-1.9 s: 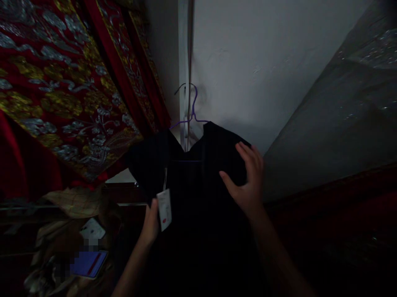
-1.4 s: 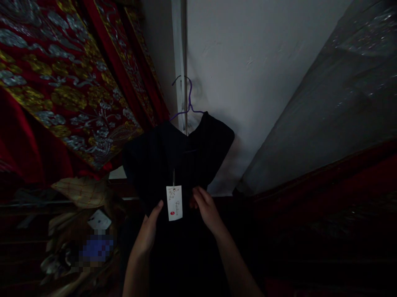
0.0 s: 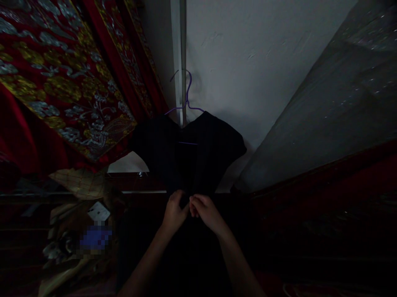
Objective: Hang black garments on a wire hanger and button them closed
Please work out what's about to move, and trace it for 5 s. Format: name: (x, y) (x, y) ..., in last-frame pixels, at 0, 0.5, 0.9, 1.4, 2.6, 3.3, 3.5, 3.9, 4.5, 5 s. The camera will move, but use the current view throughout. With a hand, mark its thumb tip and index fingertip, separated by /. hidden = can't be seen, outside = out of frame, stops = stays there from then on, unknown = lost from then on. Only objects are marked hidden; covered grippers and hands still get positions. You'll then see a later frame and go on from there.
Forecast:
black short-sleeved dress with tag: (187, 188) (189, 184) (190, 182) (186, 179) (175, 182) (178, 191) (186, 197) (186, 211) (180, 205) (166, 199)
left hand: (188, 199)/(186, 198) (203, 198)/(202, 204) (189, 142)/(188, 130) (185, 133)/(185, 134) (163, 114)/(163, 118) (125, 145)/(138, 150) (152, 158)/(159, 160) (180, 169)/(186, 177) (167, 183)/(164, 164) (140, 174)/(133, 184)
right hand: (188, 196)/(190, 207) (194, 124)/(192, 131) (194, 126)/(194, 137) (188, 133)/(189, 142) (186, 156)/(186, 163) (181, 183)/(184, 189) (183, 194)/(186, 200) (195, 169)/(184, 182) (176, 167)/(177, 170) (188, 131)/(185, 129)

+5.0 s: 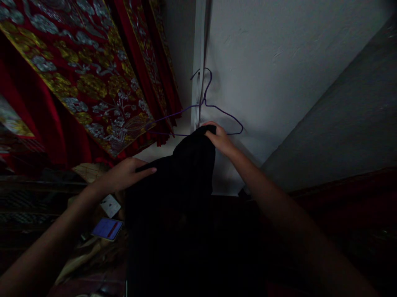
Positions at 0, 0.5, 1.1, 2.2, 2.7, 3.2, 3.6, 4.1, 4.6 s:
black short-sleeved dress with tag: (180, 198) (191, 197) (200, 192) (205, 181) (203, 172) (215, 163) (172, 193) (152, 196) (184, 181)
purple wire hanger: (202, 109) (218, 110) (209, 110) (206, 107) (205, 107) (213, 84) (170, 120) (126, 135) (167, 101)
left hand: (156, 172)/(148, 181) (156, 156)/(152, 160) (175, 126)/(179, 124) (170, 121)/(173, 124) (163, 124)/(160, 123) unknown
right hand: (204, 131)/(201, 129) (221, 147)/(217, 150) (247, 166)/(238, 161) unknown

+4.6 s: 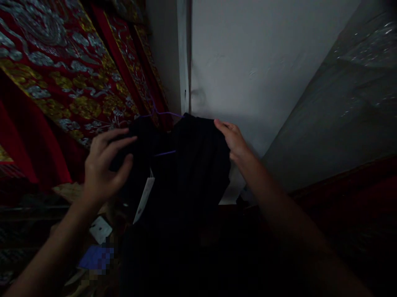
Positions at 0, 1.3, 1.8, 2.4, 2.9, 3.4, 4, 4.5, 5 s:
black short-sleeved dress with tag: (177, 194) (199, 194) (192, 189) (194, 190) (191, 194) (187, 193) (195, 197) (194, 193) (195, 189)
purple wire hanger: (156, 118) (191, 124) (188, 122) stops
left hand: (134, 158)/(141, 138) (163, 120)/(167, 114) (165, 170)/(167, 176) (186, 176)/(184, 182) (189, 190)/(187, 198) (188, 192)/(186, 200) (194, 207)/(193, 203) (200, 206)/(200, 208) (191, 136)/(192, 137)
right hand: (215, 119)/(210, 128) (239, 138)/(231, 143) (239, 136)/(230, 141) (213, 182)/(214, 178) (198, 192)/(198, 197) (191, 195)/(191, 200) (192, 205)/(192, 210) (195, 132)/(195, 136) (197, 139)/(196, 144)

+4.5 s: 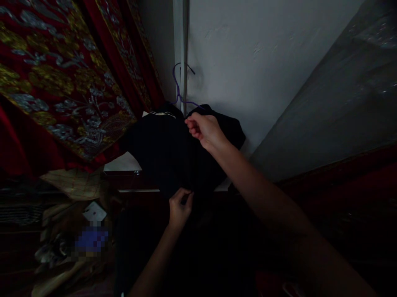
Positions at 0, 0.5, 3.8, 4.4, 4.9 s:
black short-sleeved dress with tag: (187, 181) (188, 178) (193, 225) (176, 207) (179, 195)
left hand: (193, 194)/(193, 196) (185, 121)/(186, 122) (183, 197)/(177, 201) (150, 178)/(153, 174) (134, 146)/(138, 149)
right hand: (190, 118)/(189, 122) (191, 125)/(190, 131) (203, 191)/(209, 187) (193, 137)/(188, 134) (206, 144)/(208, 148)

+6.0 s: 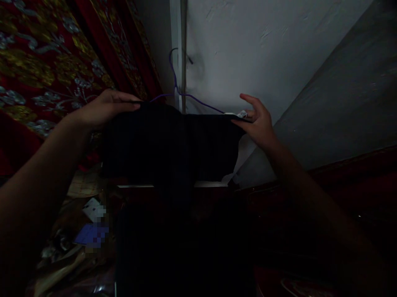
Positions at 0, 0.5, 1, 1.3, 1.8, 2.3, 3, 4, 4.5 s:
black short-sleeved dress with tag: (180, 173) (182, 172) (183, 172) (193, 163) (142, 222) (184, 184) (184, 184) (171, 181) (184, 181)
purple wire hanger: (179, 97) (178, 96) (177, 93) (151, 76) (129, 142) (204, 107) (183, 100) stops

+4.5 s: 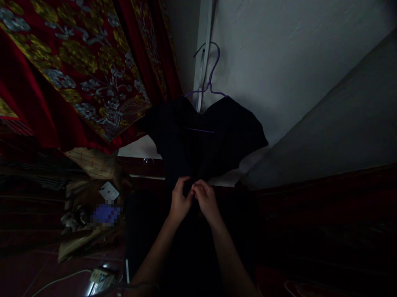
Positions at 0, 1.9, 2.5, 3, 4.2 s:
black short-sleeved dress with tag: (195, 173) (192, 163) (198, 199) (197, 198) (201, 182)
purple wire hanger: (208, 93) (208, 93) (208, 93) (208, 93) (222, 93)
left hand: (192, 189)/(192, 180) (120, 129)/(130, 126) (202, 165)/(204, 164) (181, 190)/(185, 187) (179, 119)/(187, 106)
right hand: (194, 185)/(194, 189) (205, 166)/(204, 169) (208, 157)/(189, 166) (206, 144)/(201, 140) (220, 135)/(217, 136)

